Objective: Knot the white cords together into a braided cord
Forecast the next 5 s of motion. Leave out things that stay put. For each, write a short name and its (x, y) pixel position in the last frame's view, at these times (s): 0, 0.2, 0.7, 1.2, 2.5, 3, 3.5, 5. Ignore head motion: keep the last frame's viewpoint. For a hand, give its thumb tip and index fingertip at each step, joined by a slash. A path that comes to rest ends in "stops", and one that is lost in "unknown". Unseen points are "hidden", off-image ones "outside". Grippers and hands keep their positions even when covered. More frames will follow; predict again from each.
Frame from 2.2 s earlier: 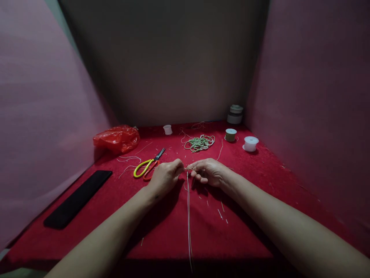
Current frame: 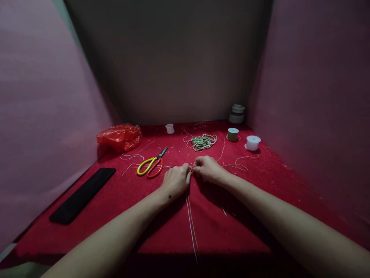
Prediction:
left hand: (190, 173)/(188, 173) (188, 172)/(188, 174) (189, 173)/(189, 176) (189, 173)/(188, 177) (183, 173)/(181, 179) (174, 176)/(170, 178) (189, 171)/(187, 172) (198, 180)/(187, 180)
right hand: (196, 168)/(195, 171) (198, 167)/(196, 170) (196, 168)/(195, 169) (198, 168)/(195, 169) (199, 163)/(201, 167) (200, 165)/(202, 163) (200, 172)/(193, 173) unknown

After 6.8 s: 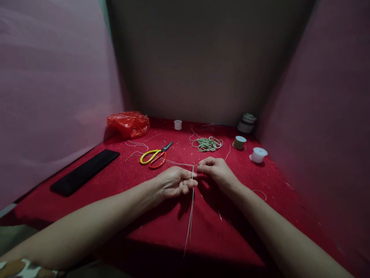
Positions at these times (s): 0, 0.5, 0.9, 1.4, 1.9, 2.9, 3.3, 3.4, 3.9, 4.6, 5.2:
left hand: (193, 177)/(198, 175) (190, 183)/(186, 187) (172, 158)/(169, 163) (190, 162)/(189, 165) (196, 164)/(195, 168) (190, 186)/(189, 188) (189, 185)/(188, 189) (193, 186)/(186, 190) (191, 173)/(189, 174) (189, 172)/(190, 176) (193, 181)/(190, 184)
right hand: (199, 169)/(198, 171) (200, 168)/(204, 169) (200, 168)/(203, 169) (200, 170)/(196, 167) (195, 172)/(195, 171) (241, 138)/(247, 142) (265, 130)/(271, 136) (254, 140)/(255, 142) (197, 171)/(196, 171) (199, 168)/(197, 170) (203, 172)/(202, 175)

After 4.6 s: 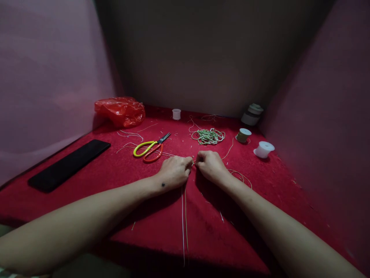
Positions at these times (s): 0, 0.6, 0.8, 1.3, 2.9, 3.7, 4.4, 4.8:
left hand: (188, 167)/(189, 171) (192, 177)/(189, 180) (197, 177)/(187, 183) (204, 184)/(200, 192) (196, 166)/(189, 168) (191, 178)/(187, 181) (190, 167)/(187, 169) (190, 167)/(189, 169)
right hand: (199, 163)/(196, 165) (204, 167)/(202, 171) (202, 167)/(203, 171) (203, 161)/(204, 165) (201, 164)/(197, 165) (289, 120)/(298, 123) (200, 162)/(198, 164) (202, 162)/(197, 163)

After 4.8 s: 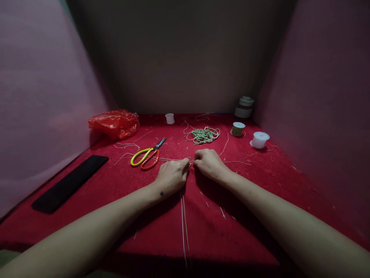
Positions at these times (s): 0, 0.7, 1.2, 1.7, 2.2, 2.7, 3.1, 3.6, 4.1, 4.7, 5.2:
left hand: (187, 168)/(186, 170) (187, 169)/(191, 172) (203, 184)/(200, 186) (142, 143)/(145, 149) (180, 160)/(178, 164) (186, 162)/(182, 164) (195, 174)/(181, 177) (187, 183)/(183, 185) (194, 174)/(182, 175) (188, 167)/(185, 168) (188, 167)/(185, 169)
right hand: (198, 161)/(194, 163) (200, 163)/(199, 167) (194, 166)/(195, 168) (200, 162)/(203, 164) (203, 164)/(194, 160) (192, 165)/(192, 167) (206, 161)/(206, 163) (247, 121)/(251, 121) (250, 121)/(244, 134) (195, 164)/(194, 166) (194, 164)/(192, 166)

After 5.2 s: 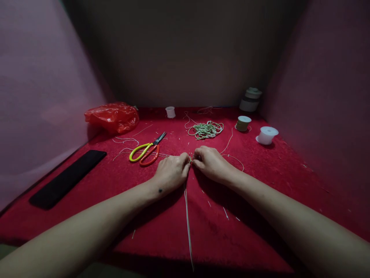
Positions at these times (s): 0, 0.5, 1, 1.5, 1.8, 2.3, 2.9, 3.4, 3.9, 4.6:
left hand: (189, 164)/(186, 165) (188, 164)/(188, 167) (189, 163)/(188, 166) (188, 164)/(189, 166) (188, 164)/(189, 166) (187, 163)/(188, 166) (188, 164)/(188, 167) (188, 165)/(186, 172) (187, 166)/(187, 172) (199, 187)/(201, 193)
right hand: (196, 160)/(194, 163) (196, 162)/(195, 161) (208, 163)/(207, 165) (210, 159)/(207, 161) (198, 161)/(196, 163) (197, 159)/(198, 164) (197, 160)/(196, 165) (195, 163)/(198, 168) (195, 162)/(198, 167) (195, 155)/(196, 158)

